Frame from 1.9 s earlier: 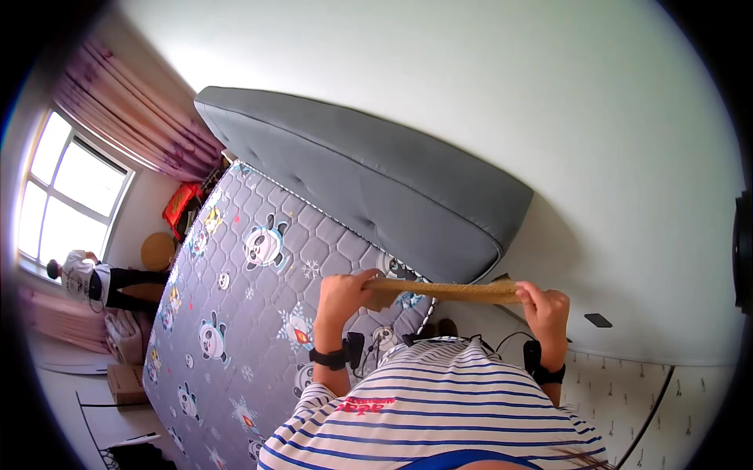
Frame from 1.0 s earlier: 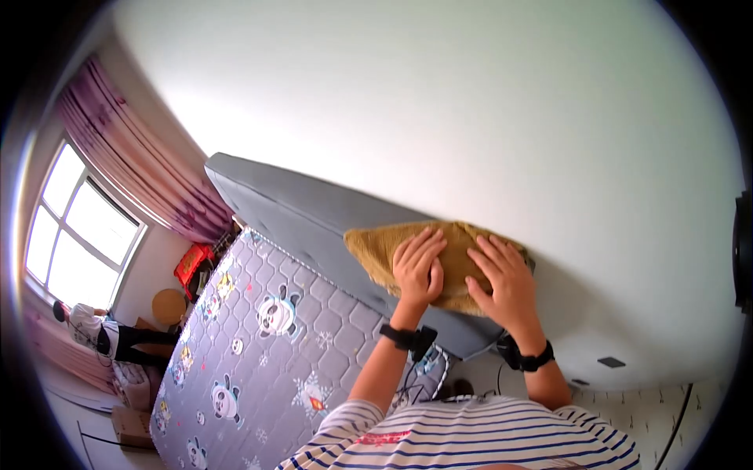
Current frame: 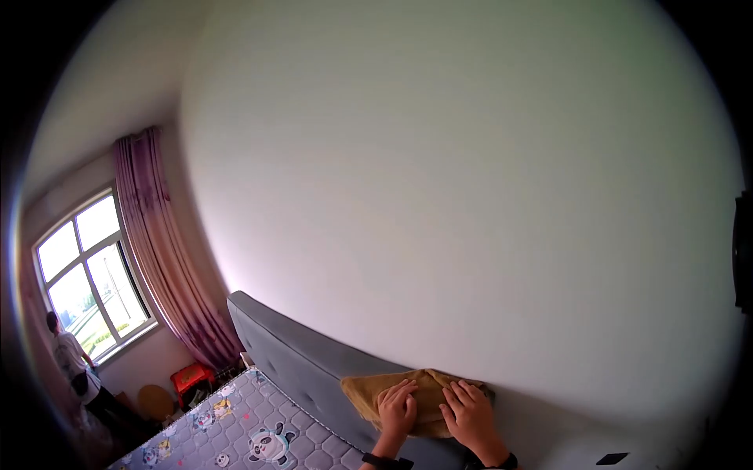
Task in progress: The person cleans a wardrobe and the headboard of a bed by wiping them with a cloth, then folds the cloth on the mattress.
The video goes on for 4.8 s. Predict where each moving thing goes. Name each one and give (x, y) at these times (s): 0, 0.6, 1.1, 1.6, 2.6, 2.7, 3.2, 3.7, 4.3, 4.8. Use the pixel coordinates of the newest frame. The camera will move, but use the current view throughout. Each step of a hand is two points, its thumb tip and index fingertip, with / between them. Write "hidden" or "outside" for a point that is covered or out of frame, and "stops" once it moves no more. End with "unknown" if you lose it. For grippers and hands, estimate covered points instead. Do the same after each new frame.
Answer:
mustard-brown cloth: (426, 399) (425, 394) outside outside (430, 387) (435, 382) (436, 385) (463, 435) (485, 432) (471, 454)
left hand: (407, 396)/(414, 388) (408, 395)/(413, 383) outside outside (406, 375)/(408, 360) (418, 372)/(420, 362) (411, 371)/(407, 358) (438, 428)/(436, 423) (456, 441)/(456, 438) (433, 458)/(434, 455)
right hand: (440, 406)/(447, 390) (447, 402)/(448, 389) (539, 468)/outside outside (460, 395)/(454, 385) (456, 395)/(450, 384) (462, 392)/(456, 393) (491, 419)/(486, 421) (510, 406)/(502, 415) (465, 458)/(469, 445)

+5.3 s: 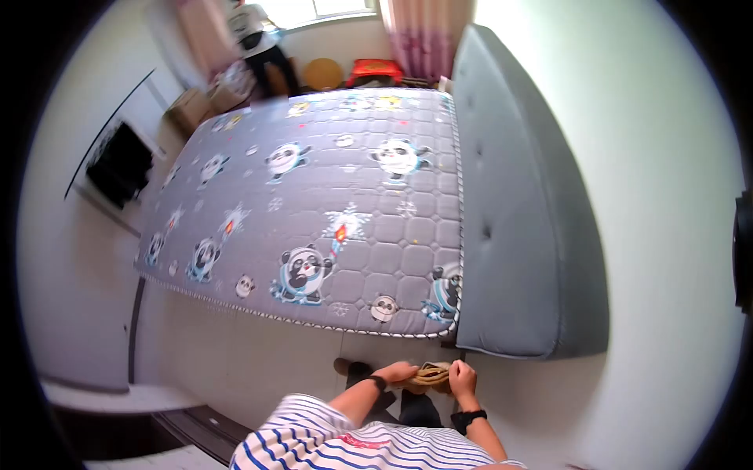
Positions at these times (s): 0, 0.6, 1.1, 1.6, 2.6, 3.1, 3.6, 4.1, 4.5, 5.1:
mustard-brown cloth: (431, 376) (285, 364) (191, 354) (132, 338) (95, 289) (90, 275) (90, 231) (74, 203) (64, 194) (67, 193)
left hand: (419, 371)/(412, 373) (269, 363)/(274, 368) (195, 343)/(196, 337) (144, 348)/(147, 349) (88, 296)/(86, 293) (86, 291)/(87, 290) (89, 255)/(91, 255) (77, 220)/(75, 215) (64, 199)/(59, 195) (65, 198)/(64, 195)
right hand: (453, 362)/(454, 368) (273, 355)/(286, 356) (179, 351)/(178, 348) (122, 332)/(120, 334) (104, 278)/(103, 277) (92, 264)/(94, 267) (88, 227)/(89, 224) (72, 200)/(73, 195) (69, 195)/(65, 192) (68, 194)/(68, 190)

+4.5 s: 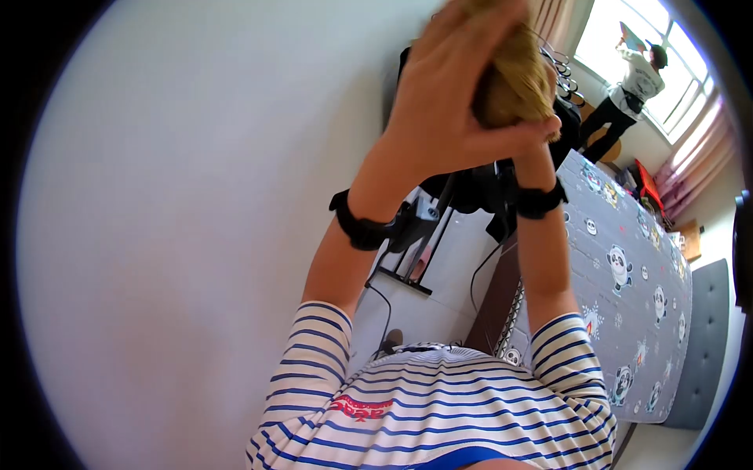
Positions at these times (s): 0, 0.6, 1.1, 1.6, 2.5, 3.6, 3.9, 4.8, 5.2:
mustard-brown cloth: (515, 73) (535, 92) (509, 75) (494, 74) (499, 425) (591, 421) (623, 403) (589, 388) (591, 389)
left hand: (549, 133)/(526, 6) (530, 123)/(537, 92) (514, 154)/(526, 115) (462, 162)/(448, 125) (522, 427)/(536, 428) (595, 395)/(598, 398) (619, 377)/(626, 376) (582, 369)/(589, 367) (582, 370)/(590, 368)
right hand: (449, 83)/(457, 38) (461, 79)/(460, 55) (522, 113)/(504, 96) (491, 141)/(478, 114) (463, 435)/(483, 430) (577, 452)/(583, 445) (611, 433)/(614, 429) (582, 396)/(588, 402) (585, 397)/(590, 403)

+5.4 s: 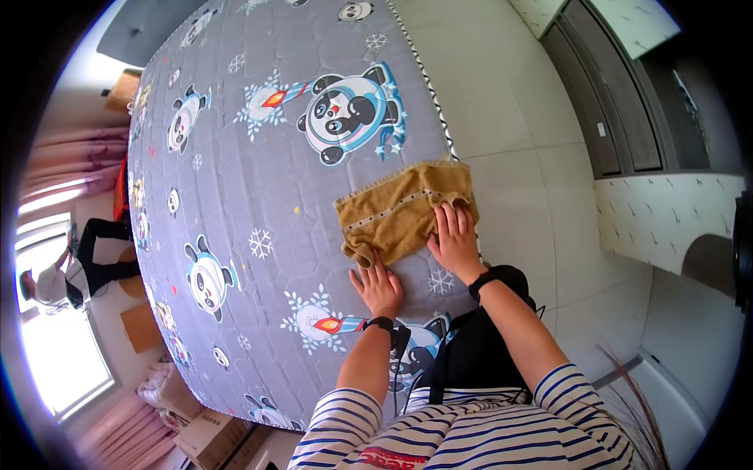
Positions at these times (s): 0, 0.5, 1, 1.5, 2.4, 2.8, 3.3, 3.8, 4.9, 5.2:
mustard-brown cloth: (406, 211) (405, 229) (421, 283) (424, 311) (421, 401) (424, 417) (428, 411) (425, 411) (442, 407) (449, 408)
left hand: (389, 272)/(371, 250) (388, 270)/(372, 249) (405, 320)/(396, 296) (401, 333)/(382, 301) (387, 417)/(375, 372) (384, 425)/(372, 381) (391, 422)/(388, 356) (382, 407)/(370, 359) (404, 377)/(406, 370) (399, 376)/(399, 362)
right hand: (434, 234)/(438, 206) (425, 267)/(433, 250) (444, 323)/(445, 310) (461, 334)/(465, 315) (461, 386)/(458, 370) (469, 404)/(464, 399) (447, 406)/(447, 399) (462, 404)/(463, 395) (485, 421)/(484, 424) (493, 429)/(492, 435)

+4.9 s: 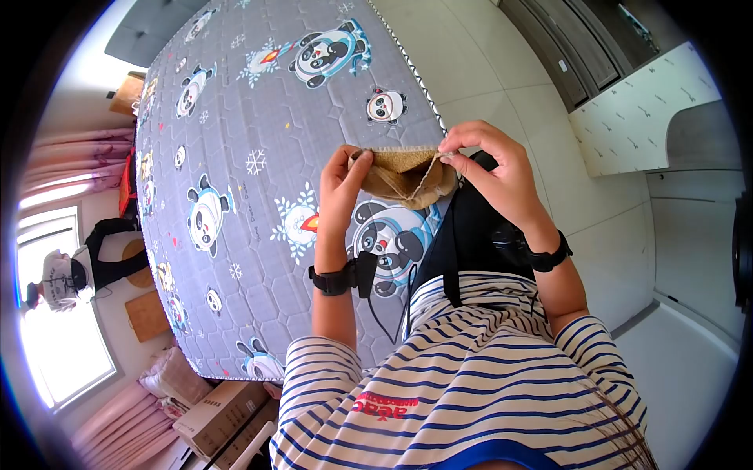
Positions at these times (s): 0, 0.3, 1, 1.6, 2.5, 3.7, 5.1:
mustard-brown cloth: (406, 175) (414, 177) (391, 119) (392, 143) (405, 171) (401, 174) (393, 140)
left hand: (366, 164)/(367, 157) (364, 176)/(363, 162) (311, 105)/(323, 99) (381, 204)/(377, 202) (392, 239)/(388, 237) (394, 244)/(393, 235) (346, 133)/(350, 129)
right hand: (450, 157)/(446, 150) (456, 147)/(452, 140) (413, 58)/(404, 57) (445, 178)/(438, 177) (455, 222)/(449, 215) (449, 216)/(449, 211) (431, 108)/(420, 102)

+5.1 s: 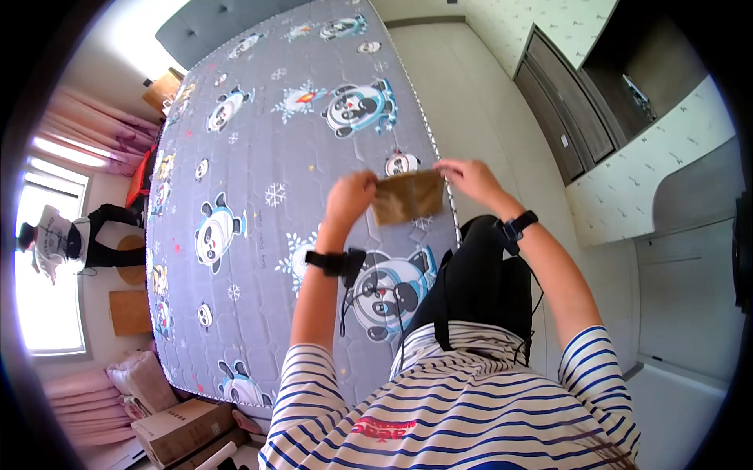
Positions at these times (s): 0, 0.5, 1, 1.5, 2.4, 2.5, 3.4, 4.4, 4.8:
mustard-brown cloth: (408, 197) (387, 180) (396, 225) (401, 226) (403, 219) (402, 219) (403, 222) (405, 215) (400, 216)
left hand: (370, 185)/(374, 182) (354, 230)/(352, 227) (384, 279)/(368, 280) (420, 182)/(412, 181) (411, 175)/(406, 185) (411, 174)/(407, 184) (399, 183)/(396, 182) (393, 173)/(388, 160) (376, 172)/(375, 171)
right hand: (444, 174)/(436, 168) (427, 221)/(421, 218) (432, 278)/(426, 275) (447, 227)/(442, 224) (420, 167)/(425, 163) (419, 167)/(424, 162) (429, 199)/(416, 191) (422, 170)/(426, 163) (420, 168)/(416, 163)

